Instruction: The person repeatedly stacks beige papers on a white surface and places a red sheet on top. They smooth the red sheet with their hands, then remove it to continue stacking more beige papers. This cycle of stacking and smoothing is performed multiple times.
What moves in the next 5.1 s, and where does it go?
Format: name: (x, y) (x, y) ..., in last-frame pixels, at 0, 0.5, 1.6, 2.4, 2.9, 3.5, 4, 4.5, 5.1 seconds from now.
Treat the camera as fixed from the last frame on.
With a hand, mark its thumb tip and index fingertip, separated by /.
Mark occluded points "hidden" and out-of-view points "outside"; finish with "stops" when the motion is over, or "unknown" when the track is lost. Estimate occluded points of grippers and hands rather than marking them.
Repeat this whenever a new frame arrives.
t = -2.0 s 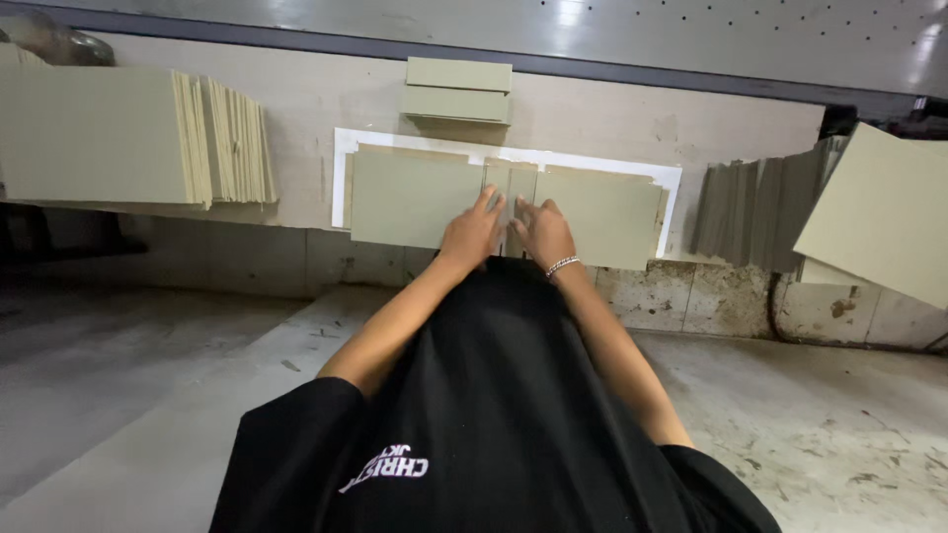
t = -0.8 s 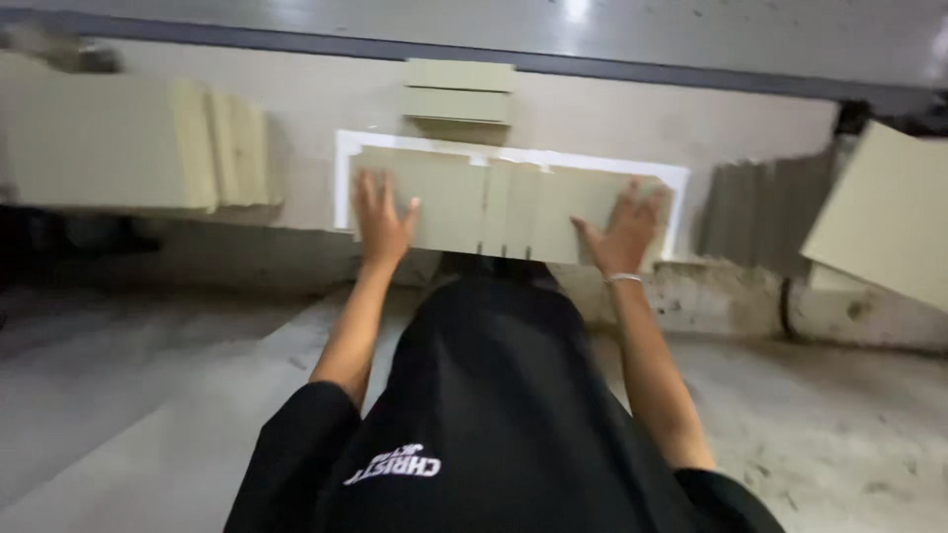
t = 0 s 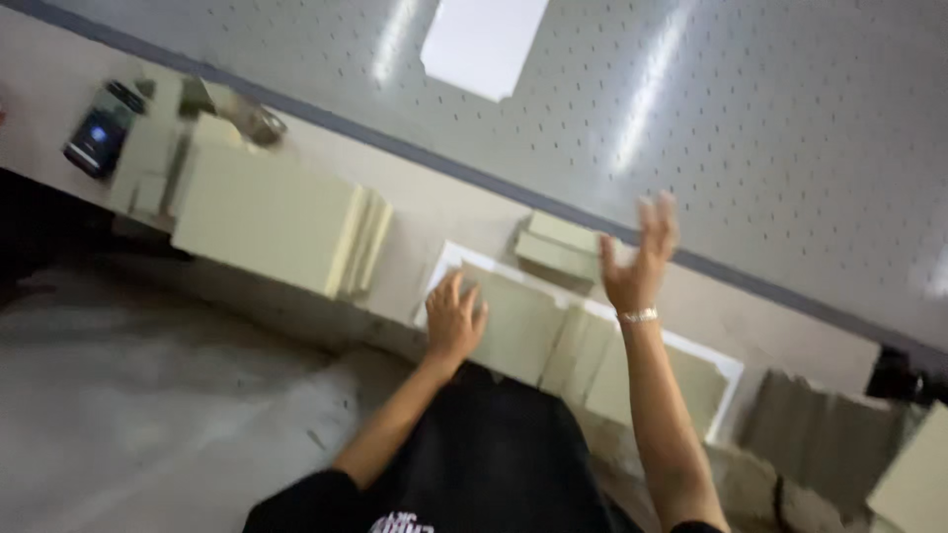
red cover sheet with white back: (483, 41) outside (575, 179) (644, 330) (593, 370) (591, 366) (586, 363) (574, 356) (572, 354)
left hand: (483, 307)/(477, 289) (449, 305)/(446, 287) (525, 227)/(539, 223) (378, 331)/(349, 331) (452, 303)/(458, 289) (448, 289)/(456, 273) (444, 289)/(453, 272) (439, 283)/(448, 268) (444, 286)/(459, 268)
right hand: (602, 233)/(639, 200) (445, 134)/(445, 73) (618, 259)/(629, 244) (790, 355)/(796, 337) (714, 408)/(717, 392) (718, 407)/(729, 386) (718, 410)/(728, 384) (712, 401)/(719, 376) (716, 403)/(720, 381)

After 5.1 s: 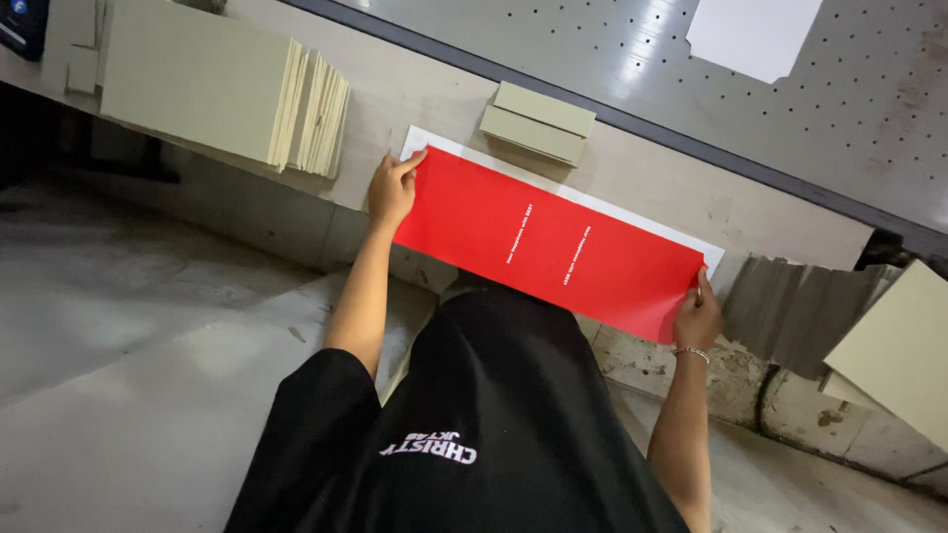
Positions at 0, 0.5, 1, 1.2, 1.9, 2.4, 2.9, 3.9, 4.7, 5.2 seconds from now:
red cover sheet with white back: (548, 244) (550, 245) (547, 242) (550, 244) (550, 244) (550, 244) (550, 244) (550, 244) (558, 254) (597, 223)
left hand: (413, 174)/(428, 153) (416, 179)/(429, 158) (450, 183)/(427, 146) (460, 183)/(434, 143) (605, 275)/(618, 237) (466, 183)/(452, 144) (466, 182)/(457, 145) (476, 199)/(472, 167) (518, 275)/(544, 273) (453, 173)/(453, 167)
right hand: (695, 291)/(701, 269) (695, 290)/(701, 269) (675, 269)/(689, 257) (481, 225)/(497, 190) (673, 238)/(715, 222) (592, 227)/(625, 207) (655, 259)/(694, 239) (592, 249)/(614, 225) (566, 289)/(551, 267) (711, 276)/(722, 276)

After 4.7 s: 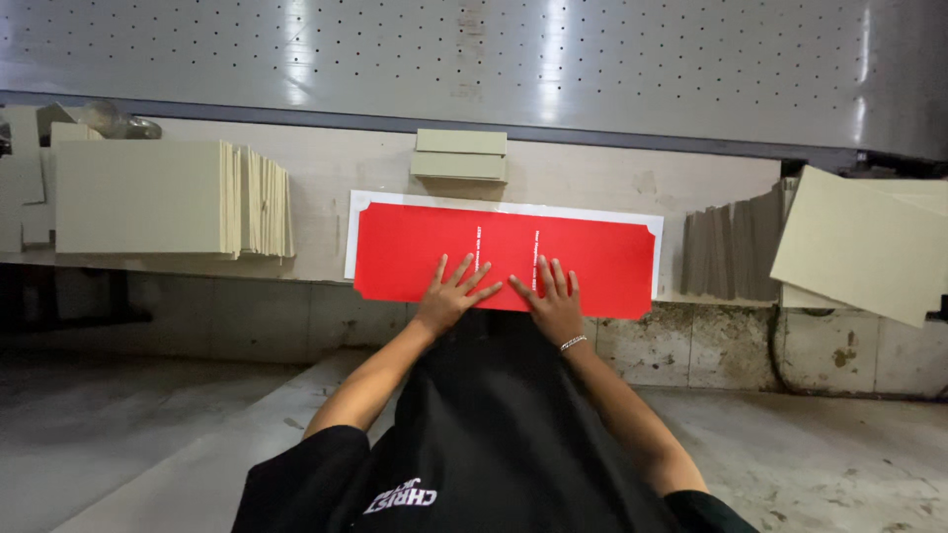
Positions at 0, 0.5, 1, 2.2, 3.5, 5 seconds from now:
red cover sheet with white back: (505, 261) (514, 212) outside stops
beige cardboard panel: hidden (424, 242) outside stops
beige cardboard panel: hidden (588, 256) outside stops
narrow beige cardboard strip: hidden (495, 245) outside stops
narrow beige cardboard strip: hidden (519, 246) outside stops
beige cardboard panel: (865, 244) (865, 244) (865, 244) (866, 247) (842, 285) (874, 263)
left hand: (481, 295)/(503, 285) (390, 218)/(388, 212) unknown
right hand: (530, 296)/(508, 278) (647, 240)/(655, 237) outside (803, 282)/(858, 241) (797, 339)/(814, 287) (922, 307)/outside

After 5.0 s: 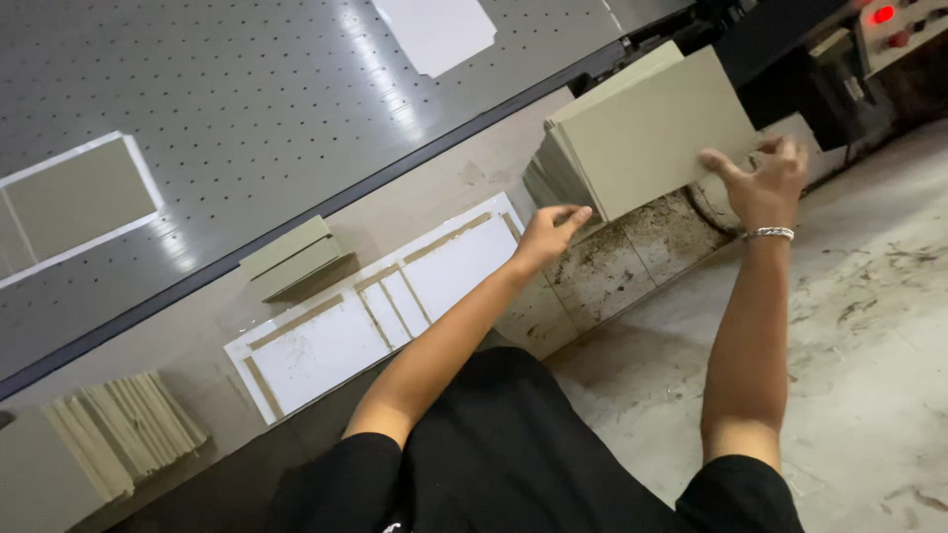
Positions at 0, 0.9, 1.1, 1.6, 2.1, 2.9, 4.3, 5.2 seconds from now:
beige cardboard panel: (656, 136) (479, 240) (488, 269) (484, 261) stops
beige cardboard panel: (37, 481) (37, 481) (37, 481) (4, 494) outside (317, 358) (305, 351) (305, 351)
narrow beige cardboard strip: hidden hidden hidden hidden hidden (277, 246) (410, 297) (403, 296)
narrow beige cardboard strip: hidden hidden hidden hidden hidden hidden (313, 258) (379, 311)
left hand: (590, 208)/(585, 210) (421, 292)/(439, 296) (295, 353)/(292, 344) outside/(3, 520) outside (344, 380)/(347, 360) (319, 289)/(303, 266) (390, 322)/(374, 298)
right hand: (707, 150)/(761, 152) (470, 291)/(421, 275) (473, 292)/(441, 294) (477, 300)/(437, 291) (460, 317)/(436, 264) (295, 241)/(293, 223) (422, 327)/(415, 297) (407, 317)/(405, 297)

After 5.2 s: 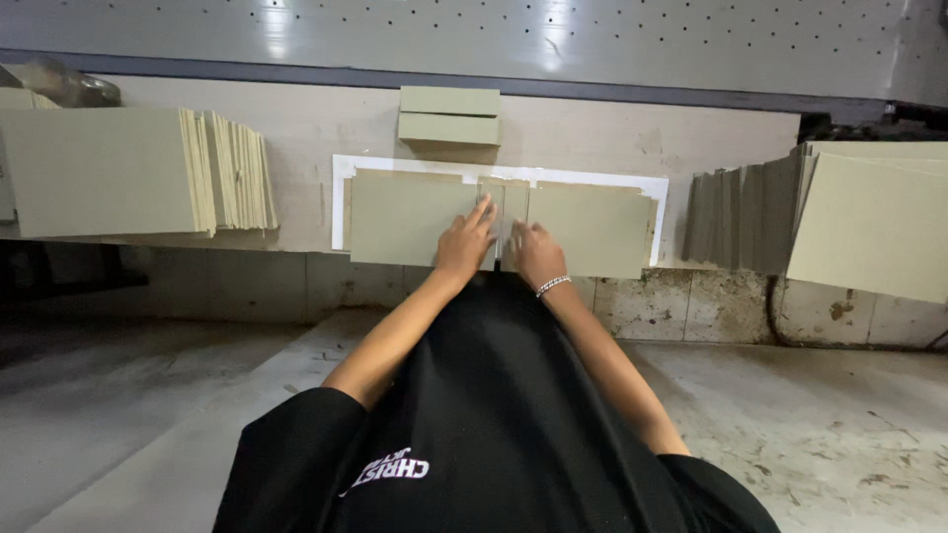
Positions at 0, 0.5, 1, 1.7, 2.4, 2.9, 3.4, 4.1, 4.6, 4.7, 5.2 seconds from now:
red cover sheet with white back: outside outside outside outside outside outside (556, 93) (498, 237) stops
beige cardboard panel: (590, 230) (591, 232) (593, 233) (576, 248) (576, 248) (576, 248) (576, 248) hidden hidden hidden hidden
left hand: (493, 238)/(493, 208) (499, 237)/(498, 209) (452, 219)/(441, 195) (410, 239)/(394, 203) (379, 217)/(348, 181) (348, 18)/outside (289, 89)/(259, 55) (345, 205)/(353, 189) (347, 195)/(357, 184) stops
right hand: (506, 243)/(515, 223) (503, 240)/(514, 197) (535, 222)/(546, 193) (222, 63)/(195, 3) outside unknown

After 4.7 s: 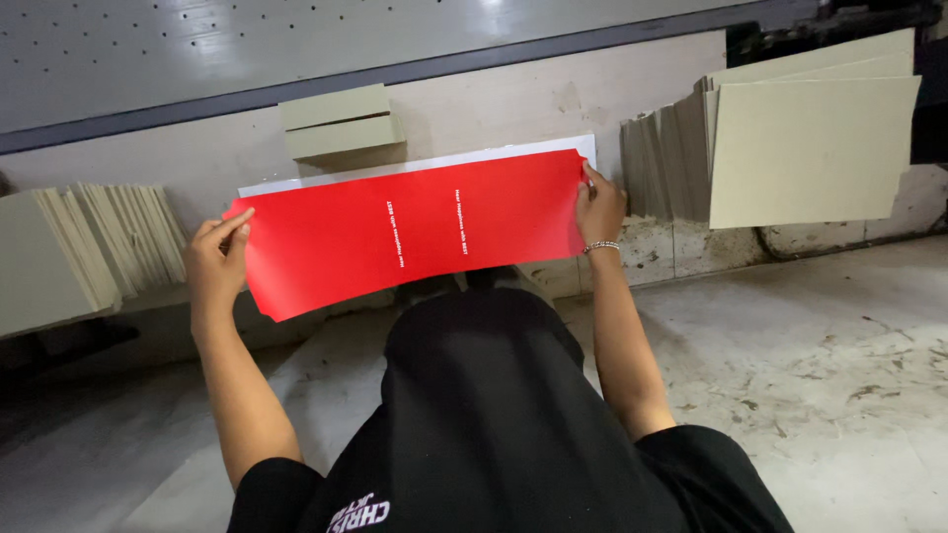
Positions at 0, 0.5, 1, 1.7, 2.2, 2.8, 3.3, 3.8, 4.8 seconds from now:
left hand: (244, 228)/(251, 210) (248, 226)/(254, 204) (265, 230)/(268, 207) (263, 233)/(267, 204) (268, 231)/(270, 206) (306, 215)/(262, 193) (445, 225)/(426, 189) (342, 216)/(307, 186) (321, 216)/(284, 192)
right hand: (580, 186)/(582, 164) (580, 184)/(580, 163) (583, 185)/(582, 166) (580, 186)/(580, 164) (584, 183)/(582, 163) (394, 222)/(400, 183) (521, 169)/(555, 129) (383, 234)/(387, 188) (441, 219)/(456, 178)

